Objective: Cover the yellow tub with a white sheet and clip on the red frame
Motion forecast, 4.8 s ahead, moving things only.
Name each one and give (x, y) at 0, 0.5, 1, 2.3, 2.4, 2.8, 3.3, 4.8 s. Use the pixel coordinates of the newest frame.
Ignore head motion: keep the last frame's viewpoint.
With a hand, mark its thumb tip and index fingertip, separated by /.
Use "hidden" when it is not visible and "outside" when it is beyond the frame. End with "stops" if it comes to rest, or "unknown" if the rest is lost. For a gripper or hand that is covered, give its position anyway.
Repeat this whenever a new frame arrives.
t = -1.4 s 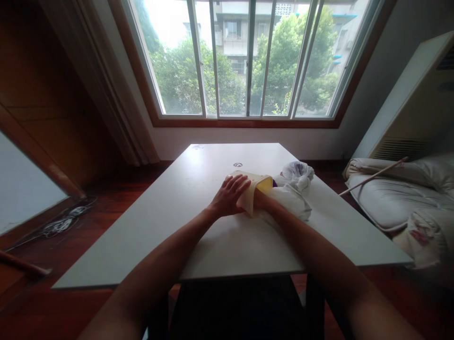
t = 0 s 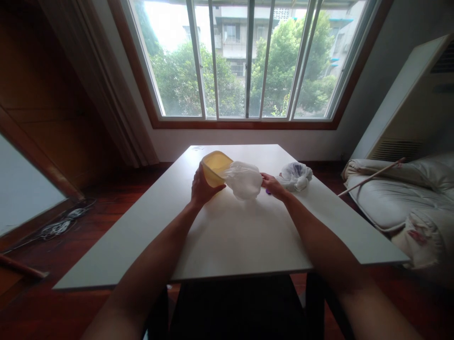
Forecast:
yellow plastic tub: (215, 172) (225, 176) (239, 188) (239, 190) (239, 188) (234, 184) (237, 186) (239, 186)
thin white plastic sheet: (244, 179) (249, 183) (254, 188) (254, 192) (253, 190) (244, 181) (242, 181) (240, 184)
left hand: (224, 186)/(202, 162) (231, 193)/(215, 164) (242, 203)/(239, 175) (244, 204)/(246, 179) (244, 203)/(240, 174) (237, 193)/(224, 171) (222, 178)/(216, 163) (226, 184)/(215, 163)
right hand: (256, 180)/(253, 177) (256, 176)/(255, 164) (244, 187)/(249, 165) (246, 190)/(246, 167) (246, 188)/(252, 162) (253, 176)/(252, 166) (255, 175)/(254, 166) (257, 173)/(258, 162)

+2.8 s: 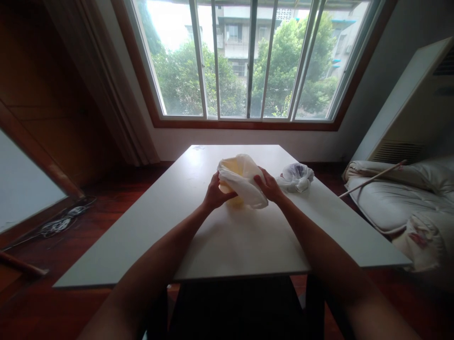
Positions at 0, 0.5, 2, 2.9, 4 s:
yellow plastic tub: (236, 184) (238, 186) (240, 187) (242, 190) (242, 191)
thin white plastic sheet: (245, 181) (243, 181) (242, 184) (243, 191) (242, 193)
left hand: (238, 193)/(226, 171) (223, 178)/(217, 163) (228, 184)/(216, 163) (234, 197)/(227, 171) (221, 200)/(227, 190)
right hand: (255, 177)/(253, 166) (257, 175)/(255, 167) (259, 174)/(260, 162) (260, 172)/(253, 173) (258, 203)/(252, 186)

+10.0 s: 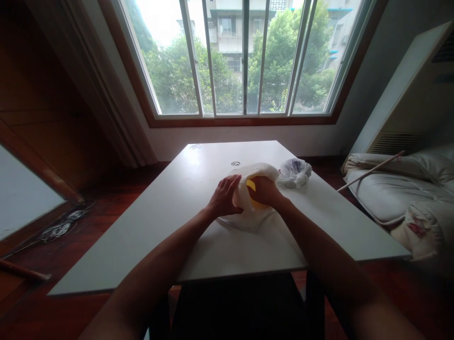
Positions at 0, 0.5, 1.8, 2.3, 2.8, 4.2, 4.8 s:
yellow plastic tub: (247, 192) (245, 190) (229, 184) (229, 185) (229, 184) (233, 185) (237, 187)
thin white plastic sheet: (247, 198) (245, 197) (233, 188) (232, 189) (232, 189) (235, 191) (237, 194)
knotted white plastic bag: (295, 172) (295, 172) (297, 172) (299, 173) (296, 174) (282, 178) (282, 178)
left hand: (242, 207)/(241, 176) (241, 205)/(238, 174) (224, 192)/(214, 169) (212, 184)/(203, 161) (220, 180)/(221, 168) (224, 185)/(218, 167) (222, 179)/(217, 165)

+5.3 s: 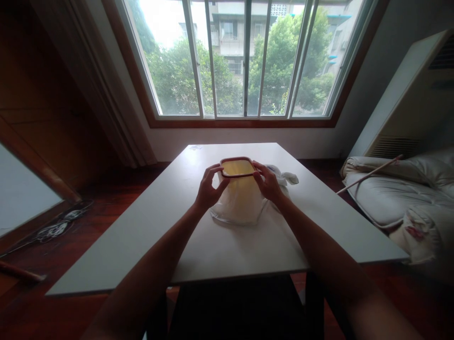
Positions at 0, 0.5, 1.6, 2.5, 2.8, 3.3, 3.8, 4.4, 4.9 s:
left hand: (227, 180)/(223, 169) (229, 179)/(226, 171) (228, 181)/(228, 177) (220, 175)/(221, 163) (219, 174)/(221, 164) (223, 177)/(225, 171) (225, 178)/(225, 173) stops
right hand: (254, 172)/(252, 163) (256, 170)/(252, 163) (261, 168)/(262, 153) (254, 175)/(254, 171) (251, 178)/(251, 176) (255, 172)/(251, 169) stops

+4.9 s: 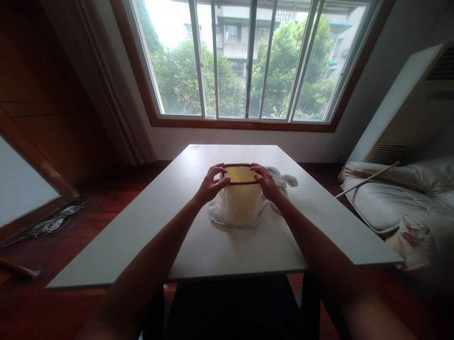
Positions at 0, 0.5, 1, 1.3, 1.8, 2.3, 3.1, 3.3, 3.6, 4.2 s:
red rectangular frame: (240, 174) (241, 174) (241, 173) (240, 172) (239, 172) (240, 169) (240, 161) (234, 160) (226, 165) (228, 182)
left hand: (229, 180)/(227, 174) (231, 176)/(230, 175) (233, 184)/(230, 171) (233, 185)/(228, 170) (232, 187)/(225, 167) (233, 189)/(223, 160) (229, 181)/(220, 160) (221, 172)/(212, 155) (209, 163)/(205, 154) (214, 166)/(217, 160)
right hand: (255, 175)/(250, 171) (255, 174)/(249, 172) (259, 171)/(252, 169) (253, 174)/(253, 167) (248, 181)/(251, 168) (249, 180)/(253, 164) (252, 178)/(254, 173) (244, 187)/(242, 179) (246, 185)/(244, 172) (251, 181)/(242, 177)

